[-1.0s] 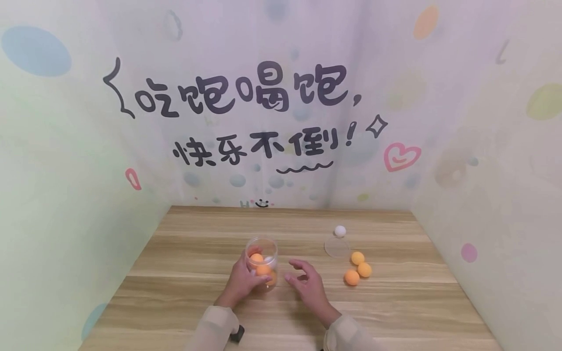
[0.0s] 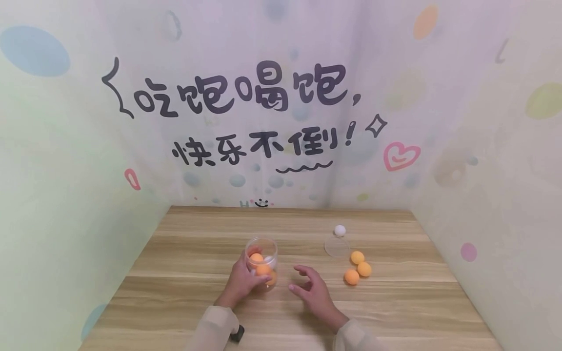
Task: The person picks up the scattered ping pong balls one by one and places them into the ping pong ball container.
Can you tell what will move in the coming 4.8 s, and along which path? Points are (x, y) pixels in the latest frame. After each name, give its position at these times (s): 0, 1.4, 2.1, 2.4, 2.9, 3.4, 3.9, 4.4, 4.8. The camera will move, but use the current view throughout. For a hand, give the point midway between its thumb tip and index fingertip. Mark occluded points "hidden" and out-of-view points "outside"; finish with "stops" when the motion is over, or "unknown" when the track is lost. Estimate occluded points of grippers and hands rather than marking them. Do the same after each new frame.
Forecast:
right hand: (292, 275) (298, 285) (298, 290) (298, 292) (301, 294) (305, 293) (307, 292) (312, 287) (314, 284)

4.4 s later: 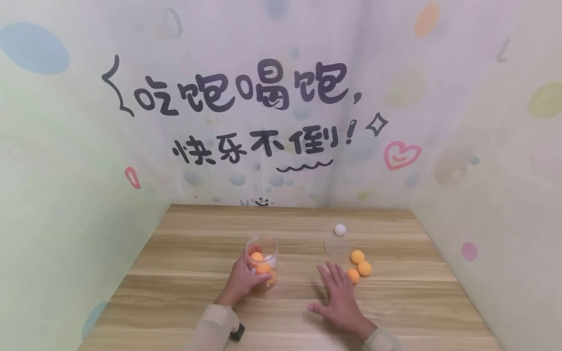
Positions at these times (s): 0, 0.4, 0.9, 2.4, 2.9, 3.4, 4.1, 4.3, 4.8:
orange ping pong ball: (353, 276) (353, 276) hidden hidden hidden (336, 277) stops
right hand: (312, 286) (315, 283) (323, 275) stops

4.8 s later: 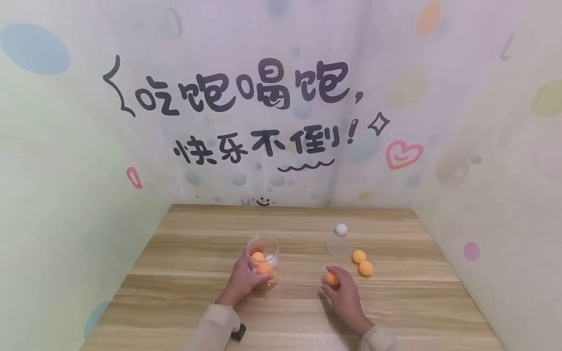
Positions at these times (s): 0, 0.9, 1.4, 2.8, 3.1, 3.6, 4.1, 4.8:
orange ping pong ball: (333, 278) (325, 278) (322, 278) (311, 274) (310, 272) (306, 270) (303, 267) (296, 264)
right hand: (323, 277) (318, 276) (316, 276) (305, 271) (304, 269) (301, 267) (298, 265) (291, 261)

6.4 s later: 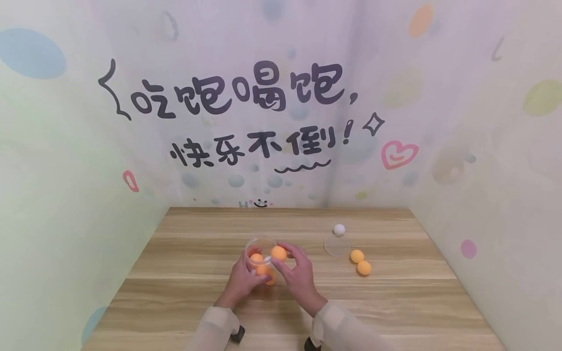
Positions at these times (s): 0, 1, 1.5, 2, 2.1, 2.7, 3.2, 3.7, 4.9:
orange ping pong ball: (278, 254) (272, 248) (268, 249) stops
right hand: (274, 251) (267, 243) (263, 245) (263, 247) (264, 247) (266, 254) (267, 259) (269, 263) (275, 266)

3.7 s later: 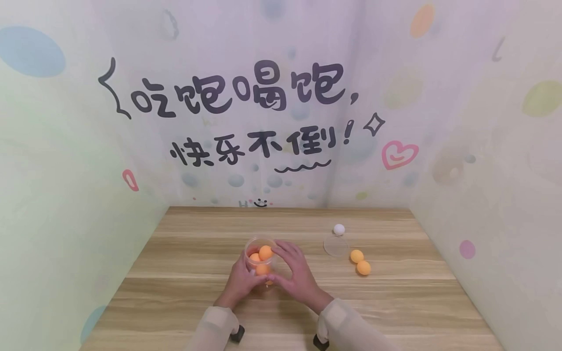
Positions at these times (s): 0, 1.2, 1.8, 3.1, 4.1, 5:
right hand: (269, 263) (274, 266) (279, 270) (289, 271) (297, 272) (306, 269)

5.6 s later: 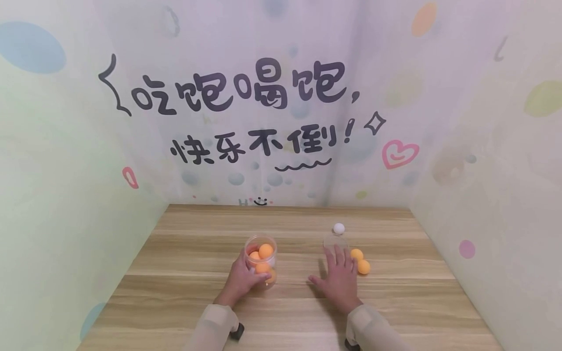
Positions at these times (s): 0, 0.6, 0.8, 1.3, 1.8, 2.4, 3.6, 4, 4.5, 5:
orange ping pong ball: (364, 266) (364, 266) hidden hidden hidden hidden (339, 266) (337, 266) (334, 266) (326, 268)
right hand: (316, 261) (325, 258) (329, 257) (338, 256) (341, 257) (338, 260) (332, 264) (329, 265) (326, 265) (322, 266)

